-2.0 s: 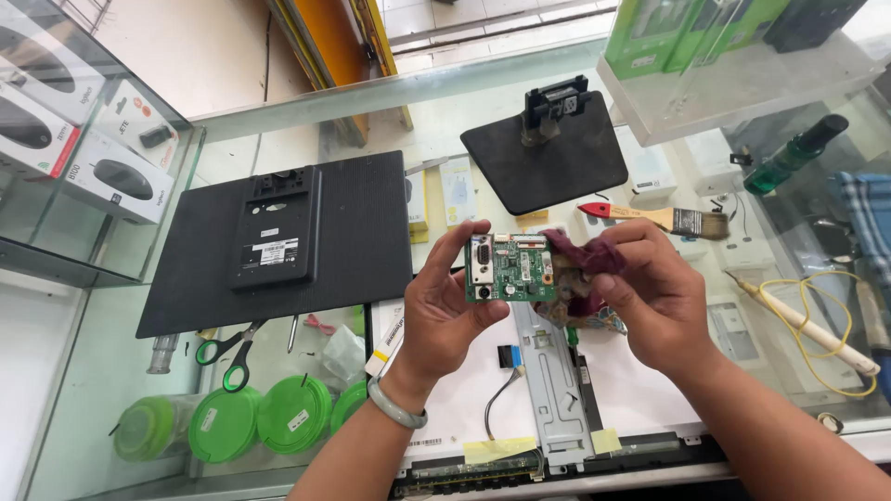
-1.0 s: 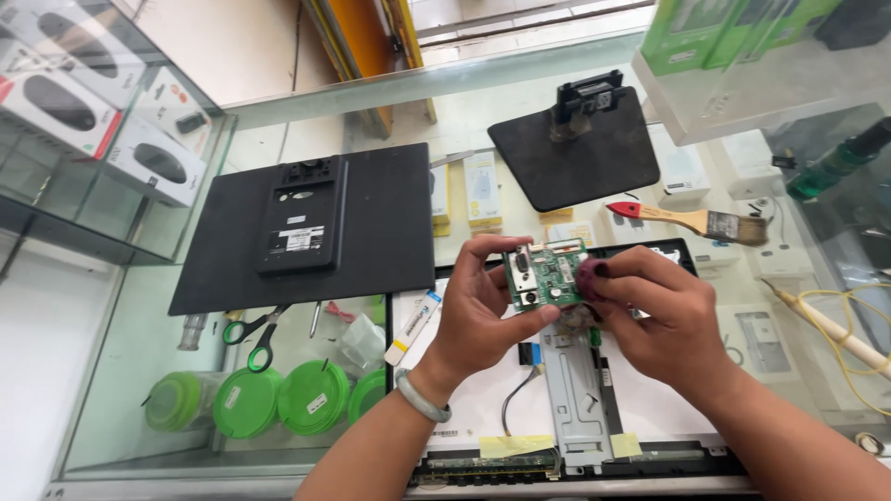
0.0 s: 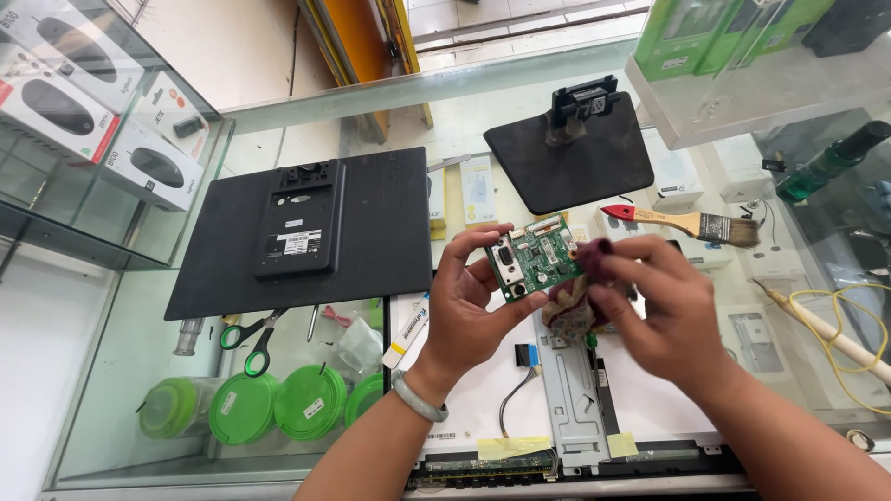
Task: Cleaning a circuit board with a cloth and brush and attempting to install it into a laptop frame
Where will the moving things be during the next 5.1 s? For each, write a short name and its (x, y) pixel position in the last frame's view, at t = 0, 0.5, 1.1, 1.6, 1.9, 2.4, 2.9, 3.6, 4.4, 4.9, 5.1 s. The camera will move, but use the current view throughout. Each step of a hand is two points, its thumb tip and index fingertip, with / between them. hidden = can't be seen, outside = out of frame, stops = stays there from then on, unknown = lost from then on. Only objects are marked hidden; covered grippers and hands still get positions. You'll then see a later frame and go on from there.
small green circuit board: (533, 257) (543, 275) (538, 273) (540, 279) (541, 279) (564, 299) (557, 303) (516, 290) (512, 288) (507, 284) (501, 280)
maroon patterned cloth: (581, 288) (589, 286) (584, 292) (584, 301) (584, 300) (598, 278) (594, 281) (566, 289) (555, 282) (547, 282) (541, 277)
left hand: (546, 300)/(497, 238) (556, 320)/(510, 253) (548, 316)/(494, 256) (553, 322)/(501, 259) (556, 326)/(505, 259) (567, 339)/(531, 263) (567, 354)/(536, 261) (484, 274)/(532, 234) (491, 270)/(533, 243) (489, 265)/(532, 246) (481, 261)/(520, 240)
right hand: (591, 283)/(597, 260) (596, 285)/(585, 300) (589, 289)/(596, 279) (600, 290)/(584, 305) (598, 299)/(576, 313) (608, 305)/(596, 284) (620, 285)/(618, 245) (594, 315)/(578, 285) (562, 331)/(532, 290) (545, 339)/(529, 293) (525, 368)/(516, 291)

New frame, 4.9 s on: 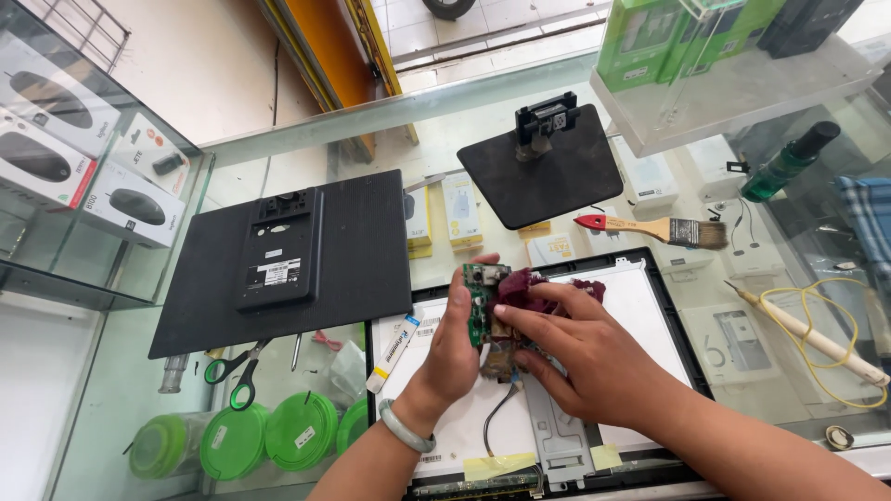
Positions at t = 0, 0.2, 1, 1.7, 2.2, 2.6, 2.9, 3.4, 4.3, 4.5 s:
small green circuit board: (480, 302) (475, 298) (469, 291) (470, 285) (480, 294) (484, 296) (494, 302) (507, 329) (496, 321) (504, 318)
maroon patterned cloth: (519, 298) (514, 292) (518, 301) (522, 302) (535, 301) (534, 303) (567, 299) (542, 301) (548, 312) (551, 316)
left hand: (460, 284)/(503, 262) (453, 281)/(492, 257) (440, 273)/(476, 246) (439, 273)/(475, 234) (447, 278)/(488, 239) (449, 281)/(487, 241) (459, 283)/(504, 245) (490, 301)/(530, 292) (479, 290)/(525, 283) (487, 300)/(524, 281)
right hand: (521, 354)/(501, 309) (505, 383)/(490, 307) (519, 357)/(497, 310) (539, 328)/(519, 299) (566, 308)/(532, 271) (554, 323)/(526, 294) (616, 291)/(588, 268) (558, 317)/(552, 267) (557, 309)/(541, 282) (560, 304)/(544, 284)

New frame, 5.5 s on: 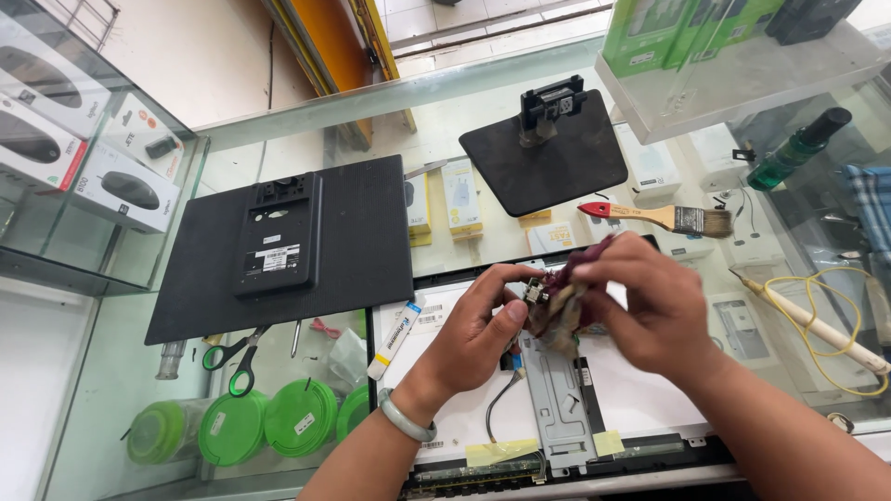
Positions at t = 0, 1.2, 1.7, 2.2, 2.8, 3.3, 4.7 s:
small green circuit board: (535, 296) (520, 309) (526, 317) (519, 320) (516, 326) (513, 322) (521, 314)
maroon patterned cloth: (565, 295) (551, 308) (553, 322) (551, 324) (543, 330) (557, 329) (557, 318)
left hand: (517, 301)/(536, 274) (509, 291)/(534, 265) (519, 298)/(541, 279) (520, 304)/(546, 299) (516, 301)/(539, 301) (508, 297)/(525, 288) (511, 295)/(530, 278)
right hand: (579, 289)/(576, 273) (543, 307)/(544, 274) (540, 305)/(536, 275) (534, 313)/(538, 278) (541, 303)/(541, 291) (553, 292)/(539, 279) (550, 296)/(537, 280)

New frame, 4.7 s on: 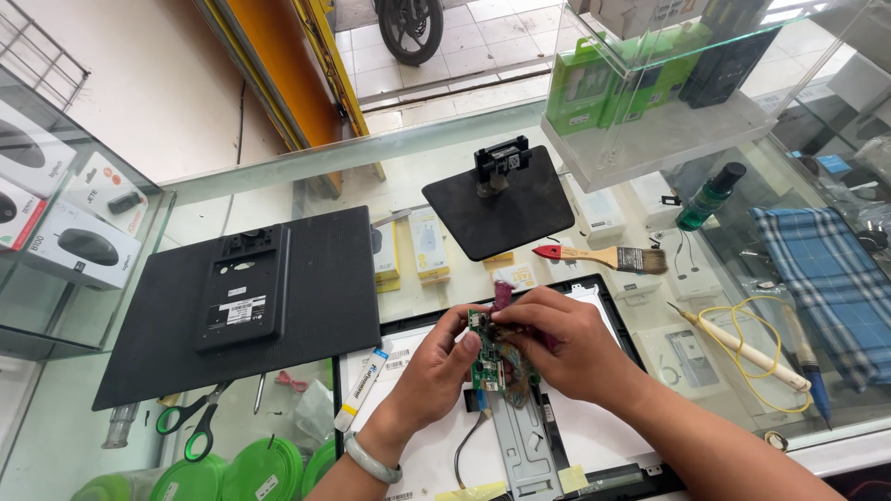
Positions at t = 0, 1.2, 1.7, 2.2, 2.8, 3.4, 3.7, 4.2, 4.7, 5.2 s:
small green circuit board: (484, 352) (486, 351) (499, 339) (495, 342) (493, 343) (491, 345) (493, 343) (492, 346) (500, 335) (492, 333)
maroon patterned cloth: (518, 354) (517, 350) (524, 341) (525, 337) (524, 332) (524, 336) (523, 333) (517, 325) (524, 319) (543, 311)
left hand: (474, 333)/(492, 316) (477, 348)/(492, 308) (510, 378)/(490, 300) (509, 381)/(493, 298) (511, 377)/(493, 304) (506, 376)/(497, 310) (506, 371)/(496, 305) (507, 373)/(500, 313) (513, 388)/(483, 286) (501, 361)/(469, 280)
right hand: (511, 333)/(497, 318) (515, 329)/(509, 317) (515, 318)/(500, 309) (521, 319)/(511, 304) (525, 327)/(514, 301) (524, 314)/(508, 297) (525, 312)/(512, 298) (518, 323)/(512, 296) (526, 314)/(519, 287) (558, 292)/(563, 268)

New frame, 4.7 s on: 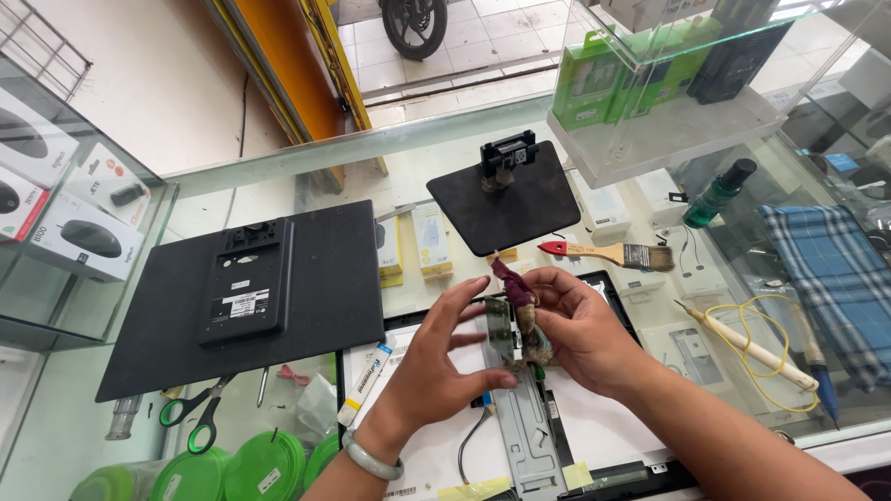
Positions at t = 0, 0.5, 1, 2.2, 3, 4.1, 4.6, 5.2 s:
small green circuit board: (503, 331) (494, 330) (490, 328) (490, 336) (501, 351) (497, 341) (495, 356) (498, 365)
maroon patterned cloth: (526, 316) (546, 308) (505, 332) (507, 327) (518, 324) (512, 300) (524, 316) (526, 346)
left hand: (515, 385)/(485, 283) (503, 357)/(472, 276) (511, 383)/(475, 281) (499, 377)/(484, 287) (489, 370)/(508, 303) (503, 369)/(499, 301) (500, 397)/(493, 308) (483, 379)/(501, 336)
right hand: (528, 311)/(521, 284) (560, 289)/(566, 265) (535, 325)/(500, 333) (517, 322)/(505, 313) (513, 333)/(516, 307) (521, 323)/(513, 271) (525, 335)/(499, 339) (532, 337)/(513, 341)

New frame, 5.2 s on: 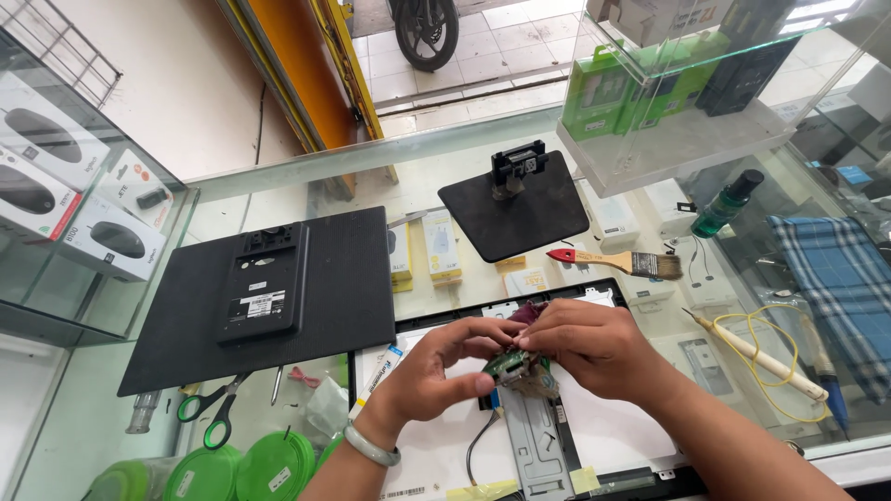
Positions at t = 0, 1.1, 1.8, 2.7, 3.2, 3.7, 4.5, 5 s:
small green circuit board: (508, 366) (497, 341) (482, 319) (496, 328) (482, 329) (490, 329) (479, 319) (475, 312)
maroon patterned cloth: (536, 348) (534, 359) (526, 368) (534, 365) (533, 356) (527, 362) (520, 359) (526, 349)
left hand: (493, 379)/(512, 338) (515, 389)/(484, 299) (506, 358)/(464, 294) (474, 353)/(477, 302) (473, 359)/(456, 281) (509, 366)/(483, 302) (496, 352)/(458, 294) (489, 341)/(448, 292)
right hand: (542, 340)/(523, 343) (525, 349)/(520, 307) (519, 340)/(509, 334) (530, 334)/(532, 312) (537, 318)/(538, 306) (521, 332)/(516, 322) (520, 342)/(501, 318) (528, 326)/(511, 303)

